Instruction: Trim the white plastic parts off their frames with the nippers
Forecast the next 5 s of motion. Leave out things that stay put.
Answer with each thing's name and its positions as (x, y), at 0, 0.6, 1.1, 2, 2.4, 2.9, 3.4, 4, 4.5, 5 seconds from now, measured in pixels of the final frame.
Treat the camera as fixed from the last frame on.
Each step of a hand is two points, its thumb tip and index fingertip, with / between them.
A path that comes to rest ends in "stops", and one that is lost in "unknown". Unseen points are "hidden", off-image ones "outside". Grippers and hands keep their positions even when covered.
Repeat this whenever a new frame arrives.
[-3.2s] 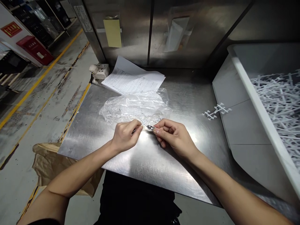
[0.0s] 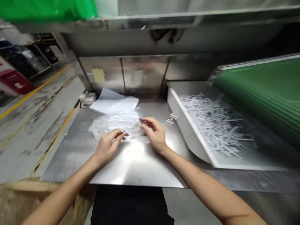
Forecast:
small metal nippers: (142, 121) (134, 132) (132, 135) (132, 136) (133, 135) (131, 138) (132, 135) (133, 134) (132, 137) (132, 137)
white plastic frame: (124, 133) (130, 141) (130, 143) (131, 143) (133, 144) (131, 144) (133, 144) (127, 139) stops
left hand: (124, 135)/(126, 136) (126, 140)/(127, 142) (127, 141)/(129, 143) (128, 143)/(130, 145) (129, 142)/(130, 144) (128, 142)/(129, 145) (129, 143)/(132, 142) (123, 137)/(125, 141) stops
right hand: (141, 125)/(142, 121) (134, 135)/(134, 133) (133, 137)/(133, 137) (133, 137)/(134, 139) (133, 136)/(134, 138) (131, 140)/(132, 141) (131, 135)/(135, 140) (134, 136)/(135, 136) (134, 139)/(133, 139) (133, 139)/(133, 138)

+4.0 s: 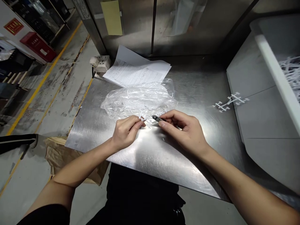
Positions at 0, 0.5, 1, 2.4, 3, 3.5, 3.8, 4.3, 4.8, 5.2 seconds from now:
small metal nippers: (157, 119) (155, 122) (154, 122) (155, 124) (154, 124) (157, 119) (157, 118) (158, 118) (156, 120) (155, 121)
white plastic frame: (147, 122) (146, 122) (146, 123) (146, 123) (146, 124) (149, 123) (149, 123) (153, 127) stops
left hand: (141, 121)/(144, 127) (141, 121)/(144, 126) (141, 121)/(143, 128) (141, 121)/(143, 123) (142, 122)/(142, 125) (143, 123)/(144, 126) (144, 123)/(146, 125) (147, 127)/(149, 128) stops
right hand: (159, 122)/(159, 122) (157, 125)/(156, 124) (156, 125)/(155, 124) (156, 127)/(157, 126) (154, 125)/(157, 129) (158, 120)/(161, 125) (158, 119)/(160, 122) (158, 121)/(158, 121) (157, 122)/(157, 122) (157, 124)/(156, 123)

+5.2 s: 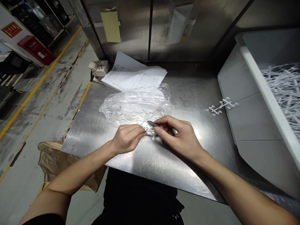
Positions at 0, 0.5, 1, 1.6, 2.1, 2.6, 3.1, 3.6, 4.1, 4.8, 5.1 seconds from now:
white plastic frame: (150, 131) (149, 130) (151, 130) (150, 132) (150, 132) (151, 131) (148, 128) (146, 125) stops
left hand: (145, 132)/(147, 133) (145, 132)/(147, 133) (146, 132)/(147, 133) (145, 131)/(147, 132) (144, 131)/(146, 132) (147, 133)/(148, 134) (141, 128)/(143, 132) (138, 125)/(142, 127) stops

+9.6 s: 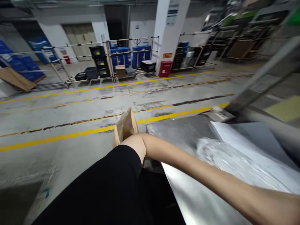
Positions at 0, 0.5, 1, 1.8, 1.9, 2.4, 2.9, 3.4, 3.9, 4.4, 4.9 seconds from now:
small metal nippers: hidden hidden hidden outside (273, 224) (271, 222) (265, 220) (268, 220) (265, 219) (261, 217) (260, 216)
white plastic frame: hidden hidden (258, 222) (251, 217) (250, 217) (250, 217) (249, 218) (251, 219) (249, 217) (246, 218) (246, 219)

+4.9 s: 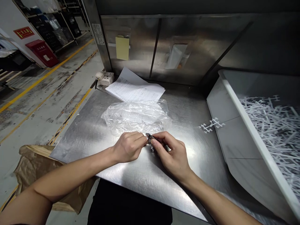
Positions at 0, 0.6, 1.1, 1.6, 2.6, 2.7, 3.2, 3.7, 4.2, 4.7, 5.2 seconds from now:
small metal nippers: (150, 137) (157, 130) (157, 131) (157, 133) (154, 132) (153, 132) (162, 128) (156, 135) stops
white plastic frame: (150, 143) (148, 136) (144, 137) (145, 134) (148, 141) (148, 141) (145, 133) stops
left hand: (144, 141)/(145, 145) (142, 137)/(149, 136) (145, 136)/(148, 139) (144, 136)/(148, 139) (148, 140)/(152, 144) (149, 141)/(153, 143) (145, 135)/(146, 140) (143, 133)/(143, 138) stops
right hand: (153, 139)/(151, 140) (159, 133)/(157, 133) (160, 134)/(158, 132) (160, 136)/(158, 133) (156, 134)/(154, 130) (154, 135)/(153, 132) (162, 131)/(163, 129) (157, 136)/(157, 137) (157, 136)/(155, 132) (156, 134)/(154, 133) (156, 135)/(154, 135)

